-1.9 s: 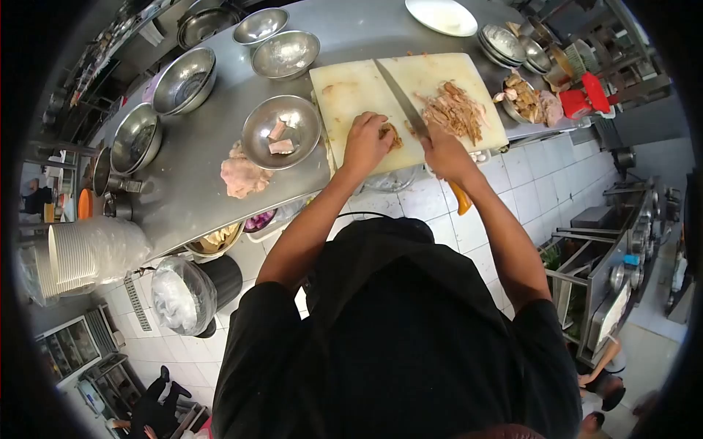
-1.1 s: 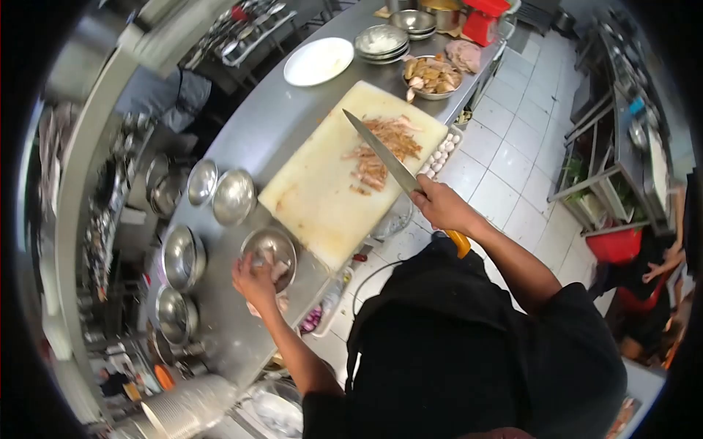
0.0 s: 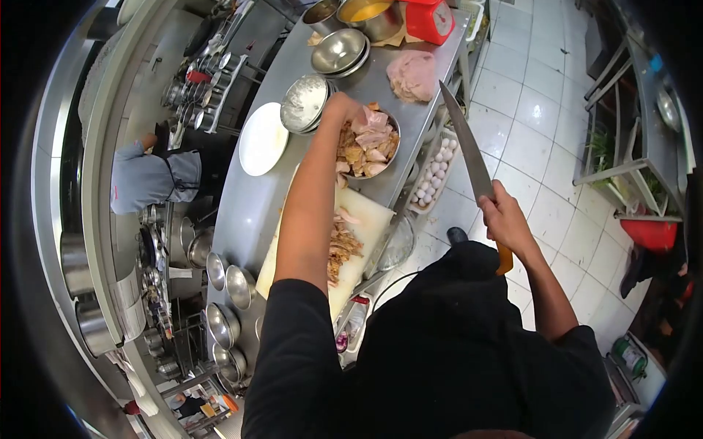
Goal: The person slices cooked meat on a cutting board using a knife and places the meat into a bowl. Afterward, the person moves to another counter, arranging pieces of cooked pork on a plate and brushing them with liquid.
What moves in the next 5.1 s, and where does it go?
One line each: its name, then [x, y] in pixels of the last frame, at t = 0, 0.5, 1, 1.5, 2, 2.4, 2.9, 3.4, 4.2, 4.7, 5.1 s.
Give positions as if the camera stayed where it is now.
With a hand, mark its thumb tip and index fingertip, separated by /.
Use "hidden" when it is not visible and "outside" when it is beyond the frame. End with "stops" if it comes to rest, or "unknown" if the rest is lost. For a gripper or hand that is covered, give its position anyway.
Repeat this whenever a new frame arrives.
large knife with orange handle: [480, 179] [445, 178] [330, 301] [328, 314] [303, 295] [323, 305] [321, 307] [315, 299] [306, 310] stops
flat pale slab of cooked meat: [370, 121] [289, 136] [303, 309] [309, 311] stops
left hand: [362, 118]/[349, 111] [284, 136]/[281, 133] [300, 314]/[296, 307] [304, 308]/[298, 303] [304, 308]/[299, 305] [306, 311]/[300, 308] [304, 313]/[298, 310] stops
right hand: [483, 195]/[488, 198] [450, 197]/[455, 196] [346, 309]/[345, 301] [336, 322]/[336, 312] [307, 300]/[310, 292] [329, 310]/[329, 303] [325, 314]/[327, 304] [322, 306]/[321, 296] [309, 315]/[311, 305] [306, 317]/[309, 306] [304, 317]/[308, 306]

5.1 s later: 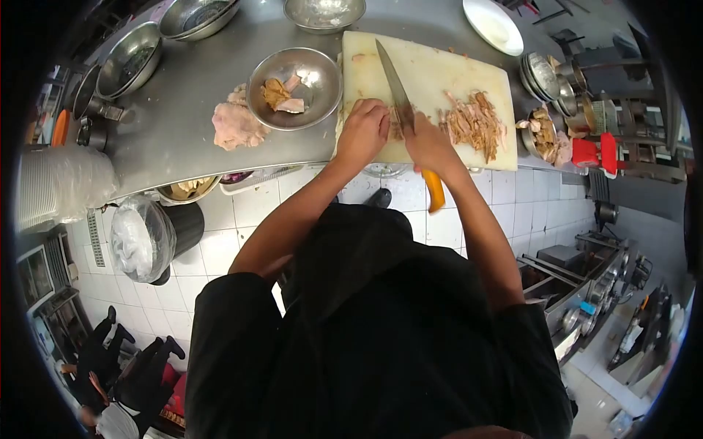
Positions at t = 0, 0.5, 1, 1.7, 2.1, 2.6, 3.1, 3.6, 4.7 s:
large knife with orange handle: [406, 120] [412, 142] [399, 109] [403, 116] [403, 147] [412, 161] [403, 132] [395, 140] [543, 217]
left hand: [385, 114]/[386, 111] [383, 111]/[382, 106] [386, 115]/[388, 110] [384, 113]/[386, 110] [386, 117]/[385, 114] [382, 113]/[381, 110] [380, 109]/[379, 106] [383, 117]/[384, 115] [487, 91]/[496, 77]
right hand: [409, 127]/[415, 126] [416, 149]/[419, 149] [402, 113]/[409, 118] [407, 118]/[411, 120] [406, 164]/[412, 159] [414, 167]/[422, 171] [408, 141]/[412, 140] [398, 156]/[404, 153] [540, 225]/[536, 231]

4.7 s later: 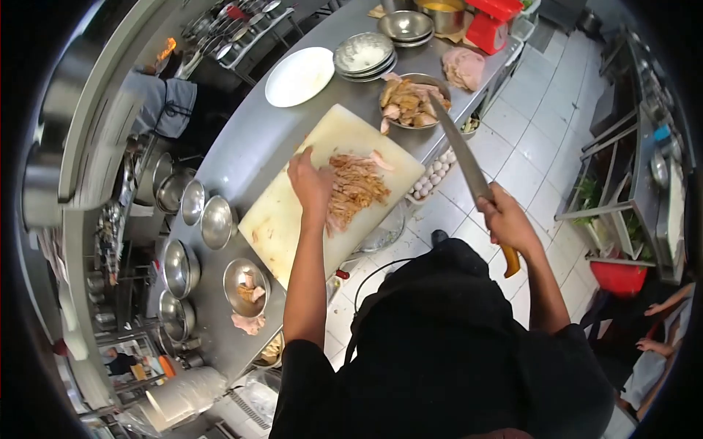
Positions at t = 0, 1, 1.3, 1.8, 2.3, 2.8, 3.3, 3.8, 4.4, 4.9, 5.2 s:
large knife with orange handle: [478, 184] [532, 154] [533, 152] [514, 140] [384, 206] [315, 255] [306, 245] [311, 260] [299, 257] [296, 251] [292, 248]
golden-skinned piece of cooked meat: hidden [428, 89] [428, 88] [392, 62] [291, 247] [302, 257] stops
left hand: [320, 162]/[310, 145] [430, 95]/[414, 84] [430, 87]/[415, 79] [391, 49]/[390, 51] [283, 237]/[284, 232] [293, 254]/[288, 251] [295, 253]/[294, 250] [293, 255]/[292, 253] stops
right hand: [481, 196]/[487, 203] [534, 162]/[537, 171] [535, 159]/[537, 168] [517, 151]/[520, 157] [404, 218]/[406, 210] [320, 258]/[325, 250] [311, 251]/[316, 243] [319, 268]/[325, 262] [303, 265]/[311, 256] [300, 261]/[306, 251] [291, 254]/[298, 242]

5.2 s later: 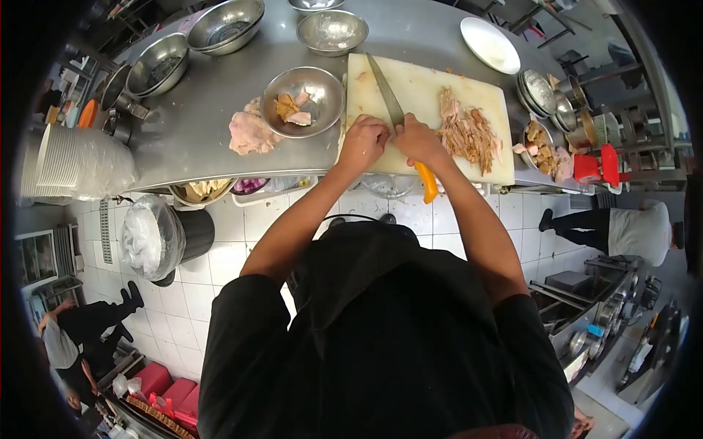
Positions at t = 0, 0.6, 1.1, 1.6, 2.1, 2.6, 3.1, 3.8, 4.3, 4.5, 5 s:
large knife with orange handle: [399, 123] [432, 135] [436, 183] [475, 180] [509, 205] [525, 203] [515, 192] [424, 150] [413, 147] [411, 131] [411, 139]
pinkish strip of cooked meat: hidden hidden hidden hidden [559, 132] [528, 117] [564, 104] [405, 138] stops
left hand: [384, 132]/[387, 129] [366, 143]/[367, 138] [375, 148]/[373, 142] [428, 144]/[426, 132] [549, 136]/[551, 125] [528, 115]/[524, 113] [566, 91]/[560, 88] [401, 138]/[402, 128] [397, 133]/[400, 130] [398, 133]/[401, 130] [398, 134]/[398, 134]
right hand: [397, 126]/[405, 124] [433, 141]/[435, 141] [437, 195]/[444, 193] [478, 198]/[480, 200] [511, 224]/[511, 221] [528, 221]/[526, 218] [520, 210]/[519, 207] [429, 160]/[435, 156] [414, 164]/[419, 160] [414, 140]/[419, 137] [410, 148]/[417, 145]

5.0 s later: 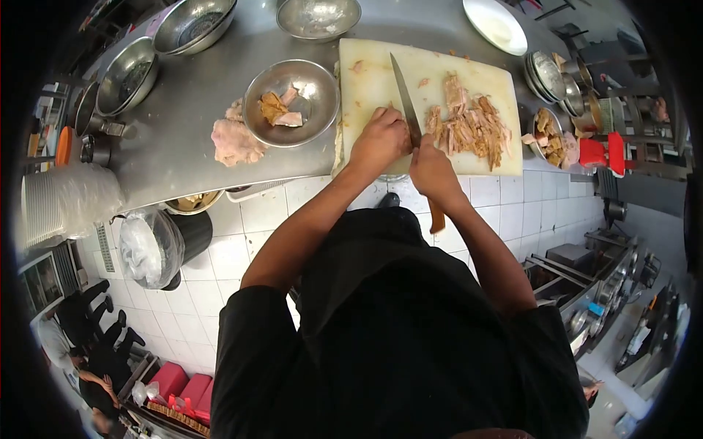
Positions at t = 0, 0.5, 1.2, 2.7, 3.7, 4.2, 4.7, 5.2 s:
large knife with orange handle: [415, 135] [414, 140] [408, 120] [404, 124] [468, 128] [551, 174] [577, 205] [574, 215]
pinkish strip of cooked meat: [406, 136] [403, 136] [399, 130] [390, 128] hidden hidden hidden hidden
left hand: [401, 131]/[401, 132] [396, 127]/[400, 123] [394, 123]/[397, 122] [383, 124]/[384, 121] [372, 72]/[371, 64] [364, 64]/[358, 59] [531, 114]/[529, 104] [545, 123]/[555, 121]
right hand: [415, 146]/[422, 141] [413, 149]/[420, 146] [405, 131]/[415, 128] [405, 125]/[412, 127] [472, 138]/[471, 137] [552, 184]/[547, 188] [575, 212]/[570, 215] [574, 221]/[568, 222]

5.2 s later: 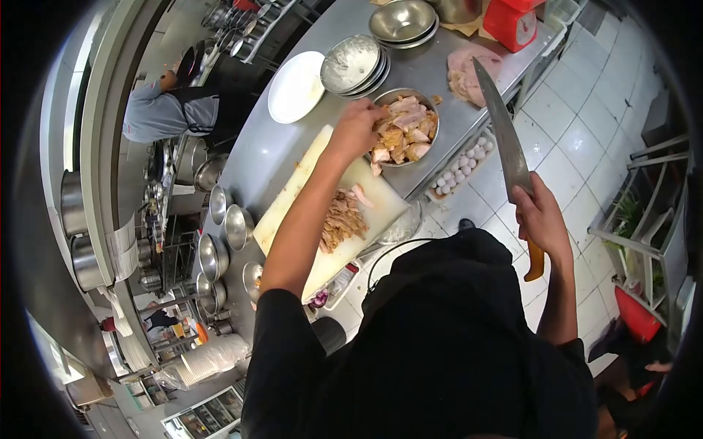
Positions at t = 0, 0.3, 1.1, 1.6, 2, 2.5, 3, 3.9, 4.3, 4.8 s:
large knife with orange handle: [515, 171] [508, 169] [397, 215] [312, 277] [312, 274] [303, 277] [303, 281] [313, 285] [318, 292] [315, 287]
small browned chunk of cooked meat: [381, 120] [377, 115] [262, 244] [294, 277] [299, 273] [300, 272] [298, 273] [300, 292] [300, 295] [284, 297]
left hand: [375, 126]/[383, 104] [377, 109]/[381, 98] [252, 245]/[249, 238] [299, 290]/[295, 286] [299, 271]/[297, 268] [300, 270]/[297, 267] [296, 272]/[294, 268] [302, 297]/[299, 295] [303, 299]/[297, 297] [287, 300]/[284, 295]
right hand: [516, 185]/[517, 188] [511, 183]/[512, 187] [409, 234]/[405, 223] [316, 282]/[320, 274] [317, 282]/[321, 274] [304, 285]/[310, 276] [306, 287]/[311, 280] [318, 293]/[322, 285] stops

